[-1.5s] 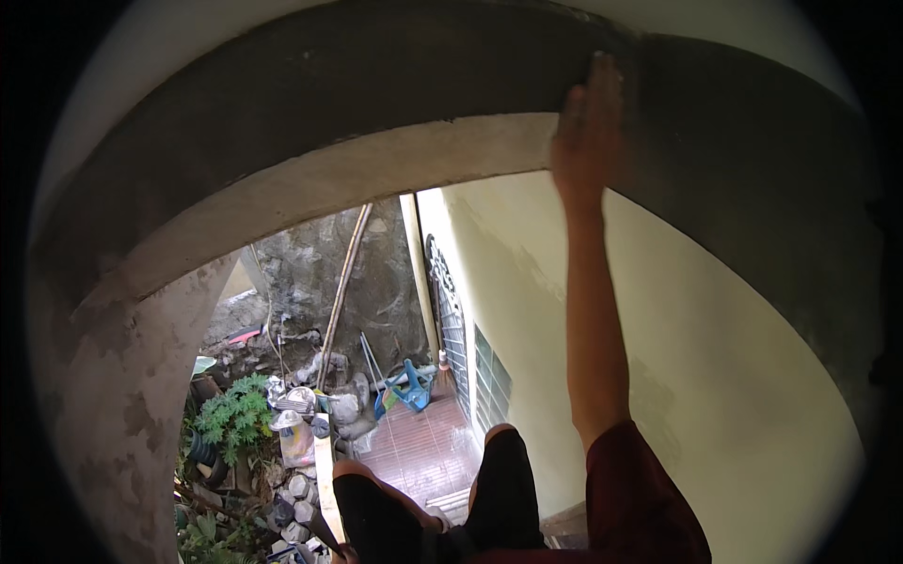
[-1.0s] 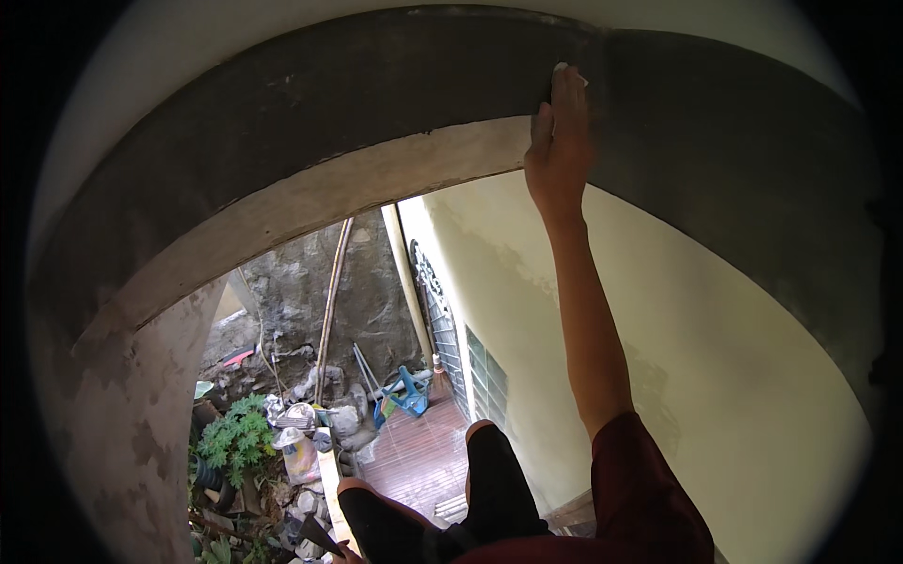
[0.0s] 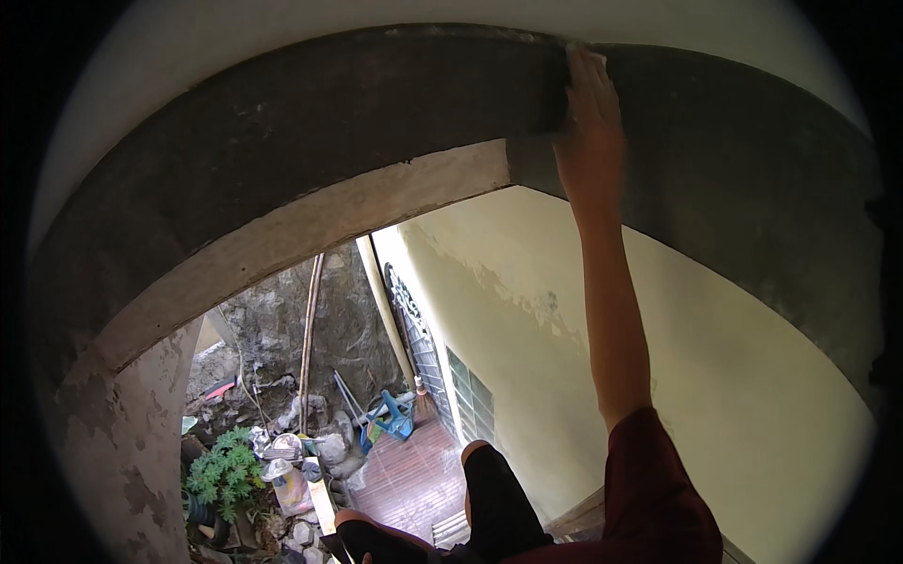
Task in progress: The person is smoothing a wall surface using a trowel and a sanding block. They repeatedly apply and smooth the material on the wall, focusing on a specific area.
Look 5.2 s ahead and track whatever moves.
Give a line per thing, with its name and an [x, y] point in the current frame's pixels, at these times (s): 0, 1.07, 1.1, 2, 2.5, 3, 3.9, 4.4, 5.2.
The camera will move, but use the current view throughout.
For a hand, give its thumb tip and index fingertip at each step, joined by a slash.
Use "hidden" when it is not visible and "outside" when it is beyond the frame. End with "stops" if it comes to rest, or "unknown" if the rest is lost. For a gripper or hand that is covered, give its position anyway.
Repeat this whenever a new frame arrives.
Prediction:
reddish-brown sanding block: [587, 68] [586, 182] [586, 180] [544, 467] hidden hidden [416, 458] [323, 430] [332, 455]
metal trowel with wooden handle: [336, 546] [466, 488] [471, 487] [474, 486] [505, 508] [464, 496] [372, 457] [327, 392] hidden
left hand: [373, 553]/outside [483, 509]/[471, 514] [497, 507]/[483, 511] [491, 507]/[483, 511] [510, 539]/[502, 537] outside/[654, 563] [379, 463]/[413, 454] [329, 434]/[330, 409] [337, 450]/[341, 437]
right hand: [570, 103]/[577, 60] [608, 182]/[596, 157] [619, 181]/[600, 158] [531, 467]/[537, 469] [542, 500]/[543, 499] [523, 484]/[529, 483] [413, 463]/[407, 459] [402, 439]/[371, 407] [91, 225]/[51, 226]

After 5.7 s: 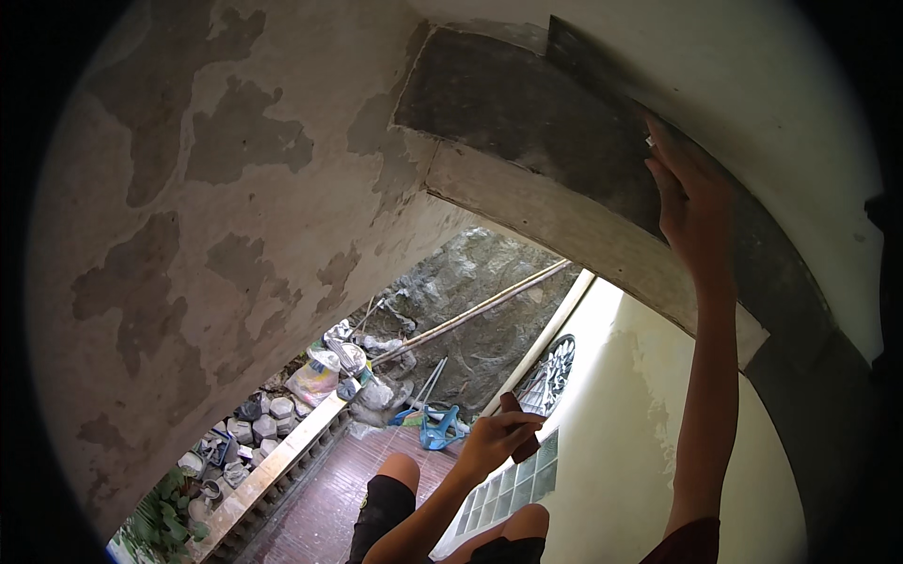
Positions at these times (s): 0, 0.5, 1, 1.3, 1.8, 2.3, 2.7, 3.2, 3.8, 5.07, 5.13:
reddish-brown sanding block: [519, 427] [515, 432] [508, 438] [504, 437] [491, 388] [493, 48] [493, 54] [502, 57] stops
metal trowel with wooden handle: [600, 70] [588, 66] [571, 58] [590, 67] [587, 68] [586, 68] [587, 70] [614, 93] [627, 121] [629, 140] [628, 140]
left hand: [532, 427]/[537, 422] [527, 431]/[532, 425] [521, 436]/[525, 431] [513, 433]/[520, 428] [504, 389]/[517, 381] [534, 57]/[508, 44] [537, 62]/[507, 51] [539, 63]/[506, 53] [542, 67]/[512, 58] [515, 59]/[514, 54] [513, 61]/[512, 55]
right hand: [648, 158]/[645, 114] [651, 155]/[642, 114] [632, 149]/[624, 105] [646, 158]/[641, 114] [639, 156]/[634, 115] [640, 157]/[636, 112] [646, 162]/[640, 118] [670, 185]/[665, 144] [676, 205]/[669, 166] [671, 218]/[668, 181] [671, 219]/[668, 182]

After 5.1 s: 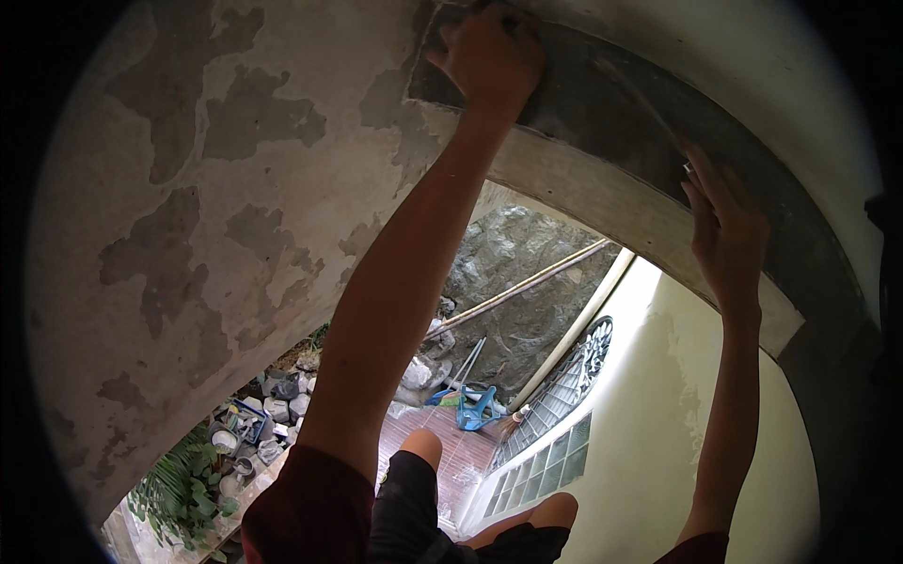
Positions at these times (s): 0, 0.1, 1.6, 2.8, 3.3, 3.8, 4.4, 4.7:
reddish-brown sanding block: [511, 25] [510, 26] [504, 29] [473, 80] [479, 104] [482, 101] [476, 90] [469, 89]
metal trowel with wooden handle: [642, 102] [641, 102] [636, 115] [542, 62] [531, 61] [527, 69] [507, 64] [505, 61]
left hand: [520, 29]/[519, 25] [518, 31]/[518, 26] [518, 24]/[517, 23] [471, 38]/[480, 37] [462, 34]/[491, 71] [463, 41]/[494, 73] [452, 37]/[482, 56] [448, 39]/[478, 50]
right hand: [693, 184]/[686, 144] [693, 185]/[686, 144] [689, 190]/[682, 153] [664, 152]/[605, 83] [638, 146]/[583, 75] [610, 164]/[570, 98] [567, 165]/[542, 95] [557, 156]/[537, 95]

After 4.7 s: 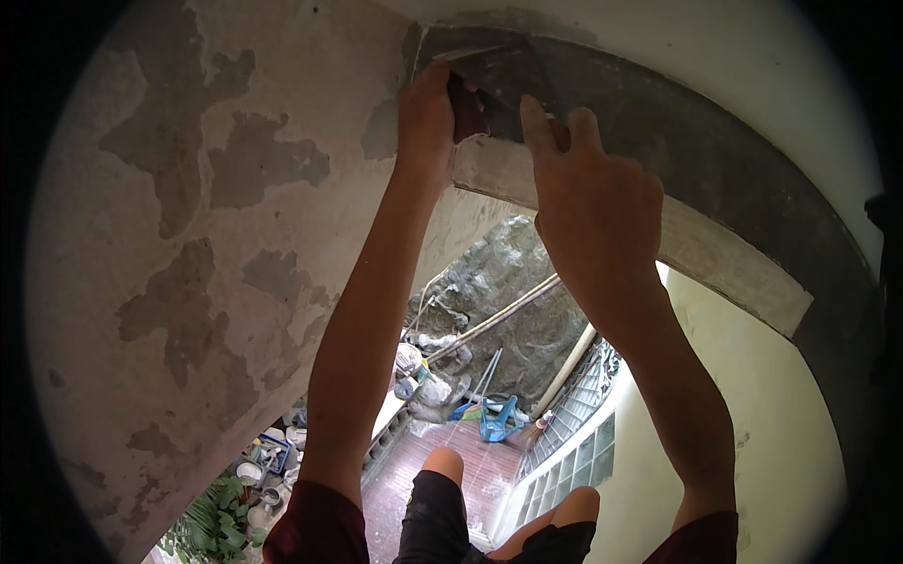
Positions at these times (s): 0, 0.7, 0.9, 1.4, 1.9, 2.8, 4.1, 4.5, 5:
reddish-brown sanding block: [466, 110] [471, 105] [458, 101] [460, 101] [466, 110] [471, 97] [464, 156] [460, 359] [499, 464]
metal trowel with wooden handle: [499, 79] [504, 76] [496, 73] [491, 74] [499, 80] [501, 75] [501, 120] [521, 379] [572, 512]
left hand: [439, 60]/[470, 69] [441, 53]/[475, 69] [440, 55]/[468, 67] [435, 53]/[466, 70] [444, 61]/[472, 68] [444, 54]/[477, 66] [422, 70]/[480, 84] [490, 320]/[498, 329] [512, 438]/[513, 447]
right hand: [561, 170]/[536, 111] [551, 159]/[532, 105] [544, 151]/[530, 100] [545, 153]/[528, 99] [553, 154]/[550, 120] [552, 177]/[534, 102] [589, 235]/[543, 168] [583, 425]/[558, 401] [552, 549]/[563, 529]

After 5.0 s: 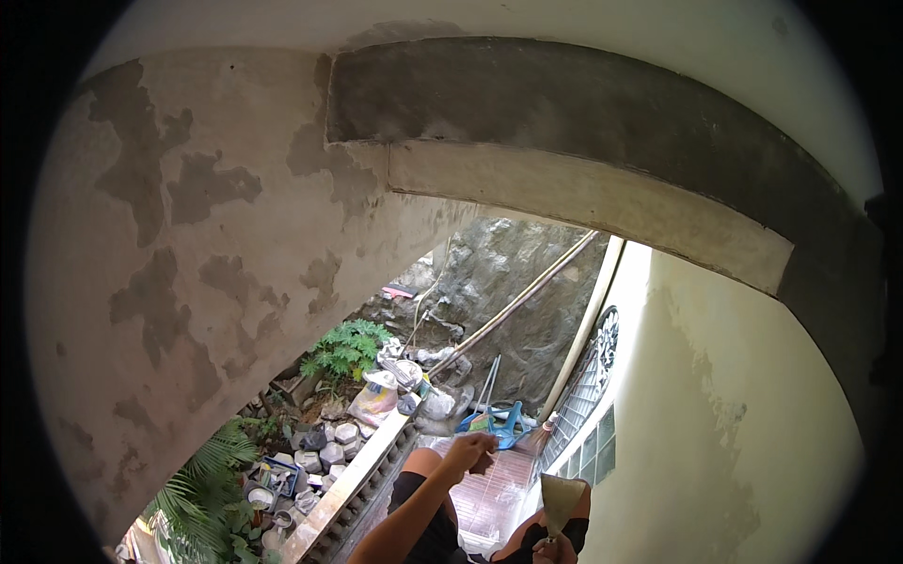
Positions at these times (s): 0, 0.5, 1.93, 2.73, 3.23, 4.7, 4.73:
reddish-brown sanding block: [483, 461] [512, 482] [484, 486] [480, 486] [482, 487] [489, 492] [490, 491]
metal trowel with wooden handle: [559, 506] [555, 504] [591, 147] [451, 135] [513, 142] [401, 145] [418, 161]
left hand: [493, 435]/[496, 444] [524, 478]/[515, 460] [493, 489]/[494, 475] [491, 488]/[491, 475] [492, 490]/[493, 477] [499, 495]/[498, 483] [498, 495]/[498, 483]
right hand: [540, 546]/[551, 524] [554, 535]/[543, 535] [623, 182]/[638, 173] [486, 162]/[510, 150] [549, 176]/[569, 174] [432, 178]/[451, 172] [447, 192]/[466, 186]

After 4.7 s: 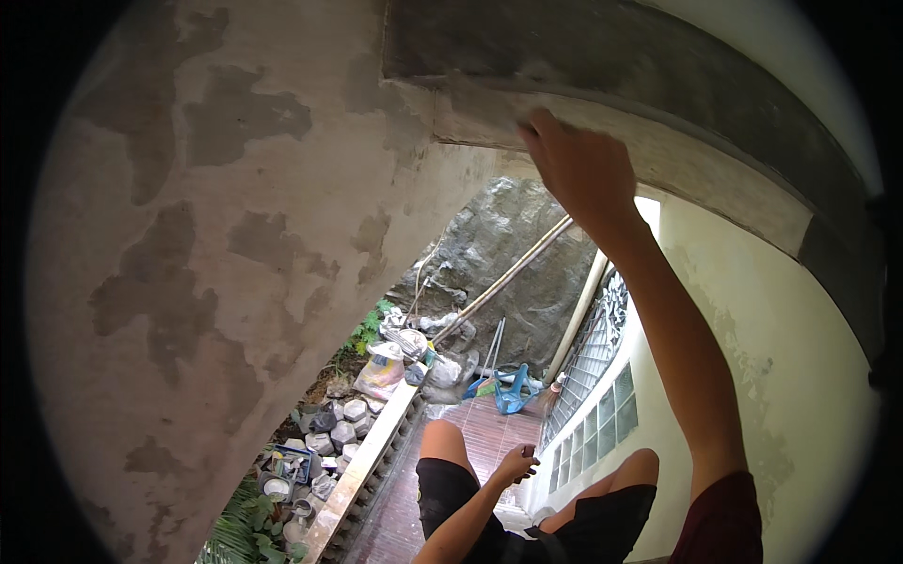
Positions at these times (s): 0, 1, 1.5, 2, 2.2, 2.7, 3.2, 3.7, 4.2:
reddish-brown sanding block: [528, 457] [513, 473] [525, 463] [530, 461] [535, 461] [547, 455] [774, 235] [735, 202] [700, 179]
metal trowel with wooden handle: [487, 107] [527, 455] [517, 482] [521, 476] [523, 472] [519, 477] [525, 462] [523, 456] [521, 456]
left hand: [537, 461]/[534, 448] [513, 450]/[528, 462] [524, 449]/[528, 456] [532, 458]/[533, 458] [529, 456]/[534, 457] [533, 457]/[538, 453] [539, 458]/[536, 452] [534, 451]/[533, 446] [533, 444]/[534, 449]
right hand: [522, 142]/[539, 137] [527, 469]/[529, 466] [538, 455]/[545, 446] [528, 466]/[524, 458] [539, 466]/[536, 457] [555, 452]/[549, 443] [759, 229]/[777, 225] [745, 219]/[761, 202] [699, 203]/[707, 173]

